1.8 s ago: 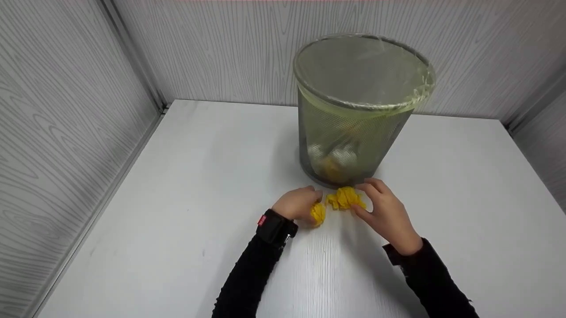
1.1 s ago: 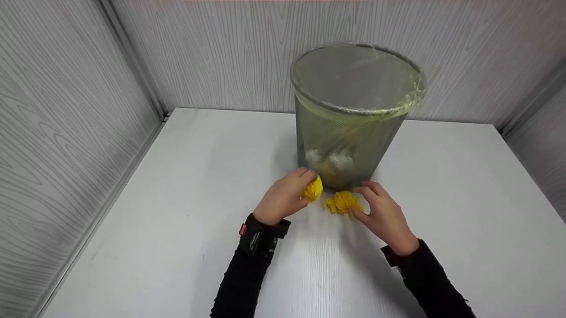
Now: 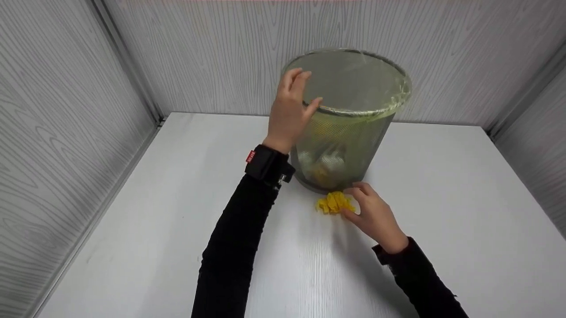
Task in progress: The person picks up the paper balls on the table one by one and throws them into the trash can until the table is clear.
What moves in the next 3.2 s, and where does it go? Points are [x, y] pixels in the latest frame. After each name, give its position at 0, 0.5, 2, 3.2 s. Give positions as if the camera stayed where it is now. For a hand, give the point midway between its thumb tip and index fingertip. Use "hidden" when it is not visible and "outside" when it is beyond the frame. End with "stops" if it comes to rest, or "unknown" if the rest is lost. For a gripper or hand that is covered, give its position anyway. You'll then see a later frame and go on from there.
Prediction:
left hand: [313, 82] [305, 123] [299, 181] [296, 181]

